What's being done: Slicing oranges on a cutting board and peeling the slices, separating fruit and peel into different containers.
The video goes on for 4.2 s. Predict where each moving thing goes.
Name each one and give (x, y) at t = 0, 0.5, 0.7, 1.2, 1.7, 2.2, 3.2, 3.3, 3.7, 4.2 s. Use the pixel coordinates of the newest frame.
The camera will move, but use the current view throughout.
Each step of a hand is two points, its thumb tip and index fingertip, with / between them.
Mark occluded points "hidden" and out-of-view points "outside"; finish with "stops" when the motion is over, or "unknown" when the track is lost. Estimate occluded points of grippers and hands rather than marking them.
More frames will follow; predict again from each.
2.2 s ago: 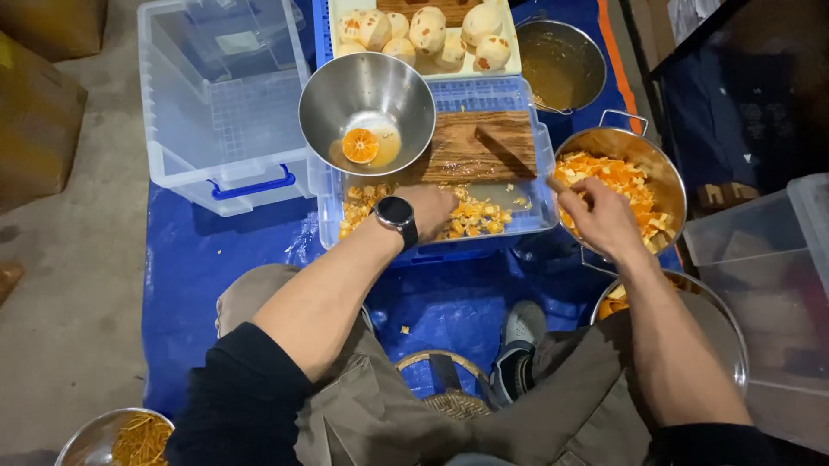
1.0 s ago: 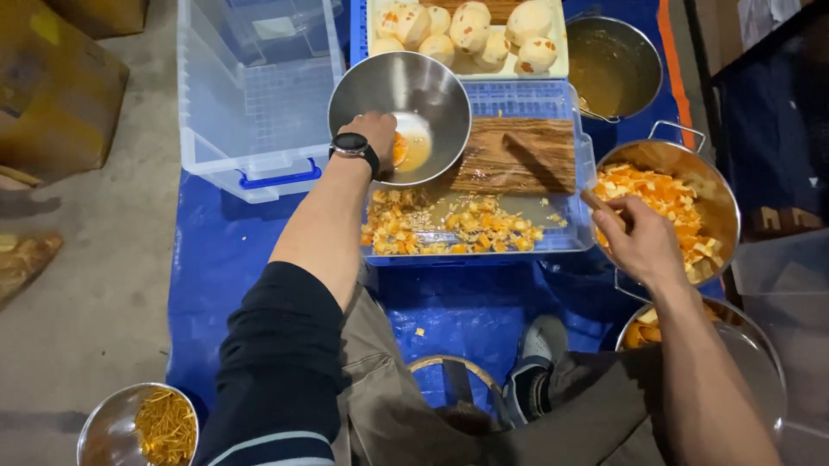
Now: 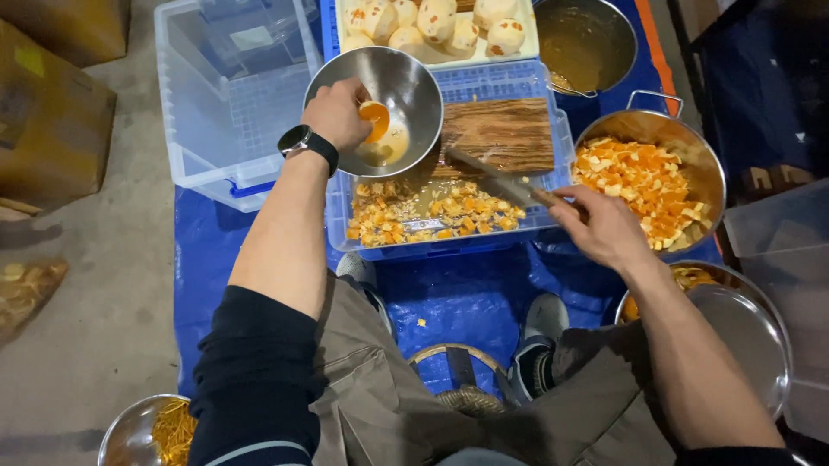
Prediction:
knife with wooden handle: (516, 188) (528, 196) (564, 180) (529, 195) (518, 196) (511, 176) (499, 171) (501, 175) (551, 236) (548, 193)
small round orange end piece: (372, 122) (426, 91) (486, 128) (489, 153) (493, 147) (491, 142) (492, 143) (493, 143) (493, 148) (504, 151)
left hand: (360, 126)/(363, 107) (410, 100)/(408, 65) (471, 133)/(469, 99) (480, 158)/(467, 138) (488, 165)/(484, 151) (492, 162)/(484, 150) (486, 161)/(483, 150) (487, 159)/(484, 149) (478, 148)/(496, 133) (504, 180)/(487, 134)
right hand: (555, 211)/(556, 197) (562, 219)/(567, 210) (586, 210)/(588, 207) (545, 234)/(545, 235) (529, 237)/(533, 238) (515, 209)/(521, 214) (506, 205)/(516, 210) (509, 210)/(519, 214) (574, 286)/(576, 286) (555, 237)/(554, 243)

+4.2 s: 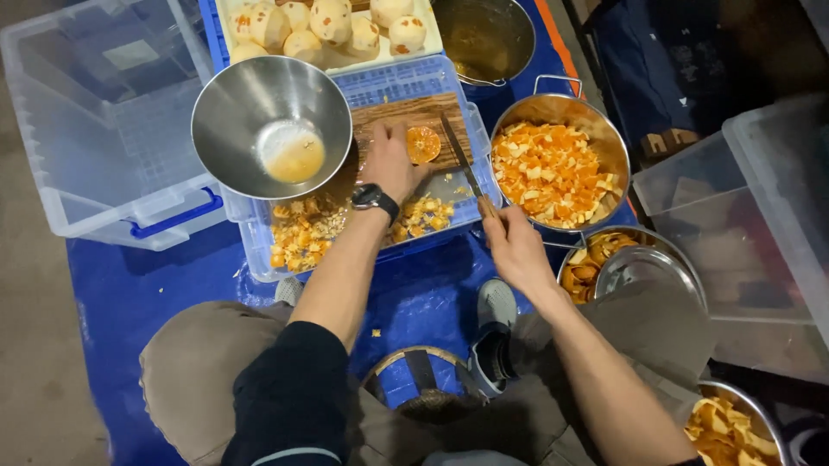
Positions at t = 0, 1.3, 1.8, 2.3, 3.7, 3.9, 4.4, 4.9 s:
knife with wooden handle: (471, 179) (457, 192) (444, 187) (445, 195) (502, 179) (502, 171) (464, 203) (552, 180)
small round orange end piece: (421, 144) (425, 139) (427, 137) (421, 137) (428, 145) (420, 147) (424, 135) (518, 101)
left hand: (430, 171)/(404, 128) (424, 157)/(418, 140) (416, 158)/(411, 145) (412, 156)/(405, 147) (412, 157)/(415, 139) (408, 154)/(400, 126) (435, 131)/(428, 119) (512, 98)/(514, 84)
right hand: (485, 221)/(487, 226) (470, 234)/(474, 234) (447, 219)/(456, 223) (462, 238)/(466, 238) (533, 214)/(527, 232) (521, 203)/(515, 216) (482, 224)/(473, 235) (551, 227)/(535, 226)

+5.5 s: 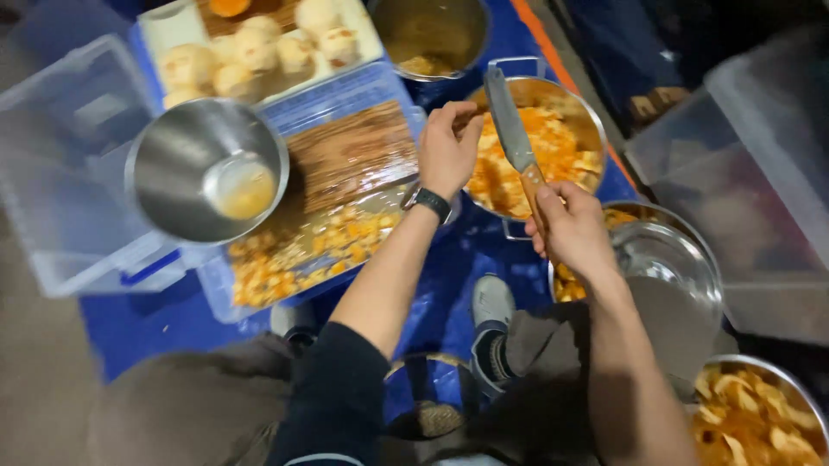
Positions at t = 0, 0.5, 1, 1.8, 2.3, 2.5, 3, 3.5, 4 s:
knife with wooden handle: (519, 148) (445, 168) (461, 159) (417, 193) (413, 183) (406, 191) (393, 166) (389, 156) (390, 159)
peeled orange with white pith: (338, 47) (338, 47) (368, 40) (356, 145) (364, 145) (367, 143) (372, 143) stops
left hand: (456, 133)/(450, 112) (376, 103)/(362, 73) (379, 44)/(349, 18) (370, 153)/(351, 121) (369, 138)/(351, 116) (366, 136)/(349, 116) (370, 138)/(354, 116) (369, 133)/(350, 114) (370, 124)/(356, 117)
right hand: (528, 205)/(521, 213) (474, 203)/(472, 214) (487, 199)/(484, 202) (439, 232)/(443, 234) (430, 218)/(427, 211) (422, 225)/(418, 216) (403, 188)/(405, 199) (404, 183)/(406, 201) (401, 182)/(398, 193)

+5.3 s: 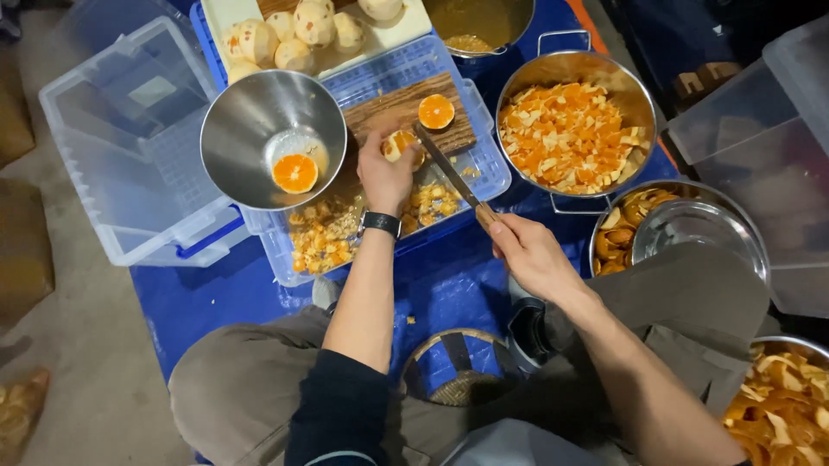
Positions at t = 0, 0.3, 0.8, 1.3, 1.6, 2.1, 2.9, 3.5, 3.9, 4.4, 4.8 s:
knife with wooden handle: (466, 192) (470, 184) (475, 211) (449, 182) (449, 179) (443, 188) (423, 155) (424, 172) (453, 189) (431, 187) (427, 187)
left hand: (416, 145)/(396, 125) (398, 147)/(386, 123) (397, 135)/(394, 101) (395, 149)/(389, 113) (398, 135)/(380, 111) (394, 143)/(381, 121) (396, 138)/(383, 127) (395, 134)/(380, 123) (393, 133)/(380, 120) (384, 139)/(379, 123) (383, 141)/(379, 122)
right hand: (495, 225)/(486, 244) (502, 224)/(493, 225) (503, 236)/(496, 227) (477, 219)/(472, 218) (470, 216)/(466, 211) (468, 225)/(464, 218) (439, 181)/(435, 189) (442, 195)/(438, 203) (477, 228)/(474, 222) (465, 224)/(463, 216) (451, 223)/(453, 214)

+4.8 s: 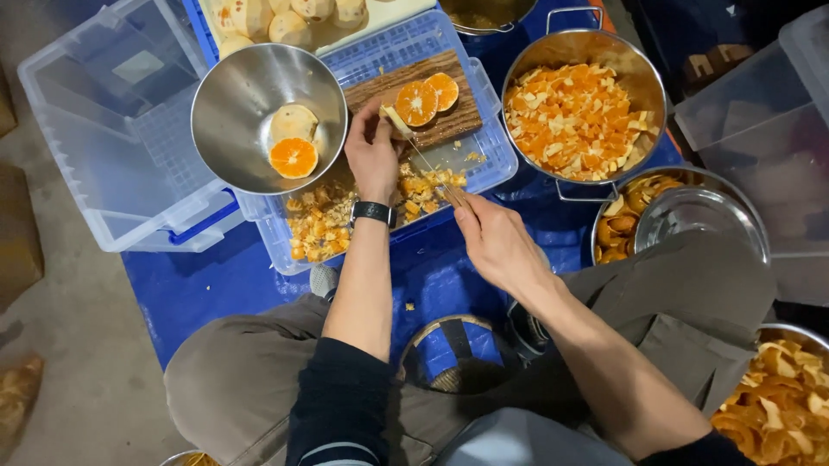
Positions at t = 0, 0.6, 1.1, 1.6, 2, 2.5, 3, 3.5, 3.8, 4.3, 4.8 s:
knife with wooden handle: (431, 170) (431, 166) (435, 173) (446, 181) (468, 159) (480, 151) (505, 138) (505, 136) (500, 134) (503, 134) (508, 135)
peeled orange with white pith: (394, 123) (394, 123) (393, 122) (397, 122) (388, 129) (388, 142) (333, 120) (270, 113) (279, 129) stops
left hand: (385, 120)/(380, 99) (388, 123)/(380, 109) (388, 122)/(379, 110) (392, 122)/(383, 108) (389, 129)/(378, 118) (392, 148)/(369, 137) (325, 114)/(315, 91) (250, 110)/(243, 105) (307, 170)/(278, 138) (290, 136)/(292, 138) (298, 144)/(282, 133)
right hand: (457, 208)/(457, 197) (445, 192)/(443, 195) (452, 197)/(449, 209) (470, 214)/(466, 212) (488, 197)/(483, 193) (511, 183)/(503, 181) (539, 172)/(528, 181) stops

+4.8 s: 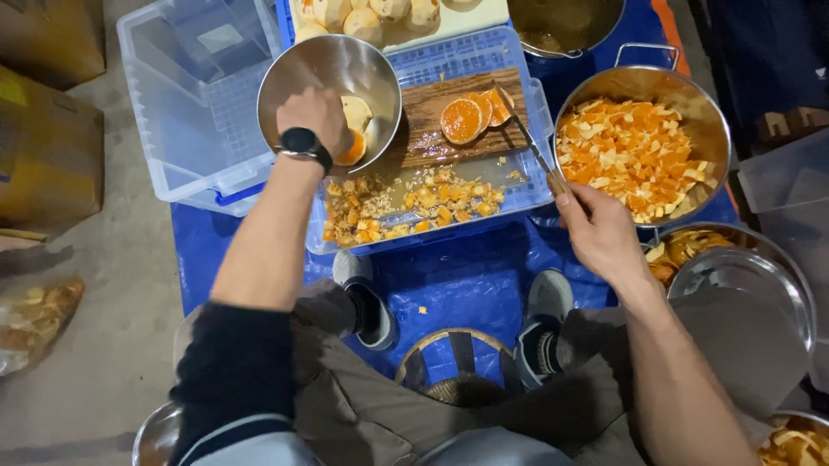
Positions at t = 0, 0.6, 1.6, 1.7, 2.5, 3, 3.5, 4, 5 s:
knife with wooden handle: (538, 155) (540, 164) (532, 156) (532, 161) (525, 173) (528, 169) (520, 173) (525, 165) (526, 165)
round orange slice: (461, 122) (461, 122) (454, 133) (456, 140) (434, 151) (441, 152) (436, 149) (427, 138) (431, 147)
left hand: (339, 128)/(327, 115) (456, 137)/(452, 89) (454, 129)/(448, 120) (452, 136)/(446, 127) (432, 155)/(425, 138) (441, 157)/(439, 145) (434, 156)/(437, 141) (425, 142)/(422, 131) (441, 155)/(433, 131)
right hand: (558, 197)/(554, 201) (564, 204)/(556, 213) (555, 205)/(550, 187) (552, 208)/(544, 186) (553, 192)/(556, 186) (556, 188)/(558, 179) (551, 183)/(559, 180) (552, 180)/(560, 177) (558, 184)/(565, 180)

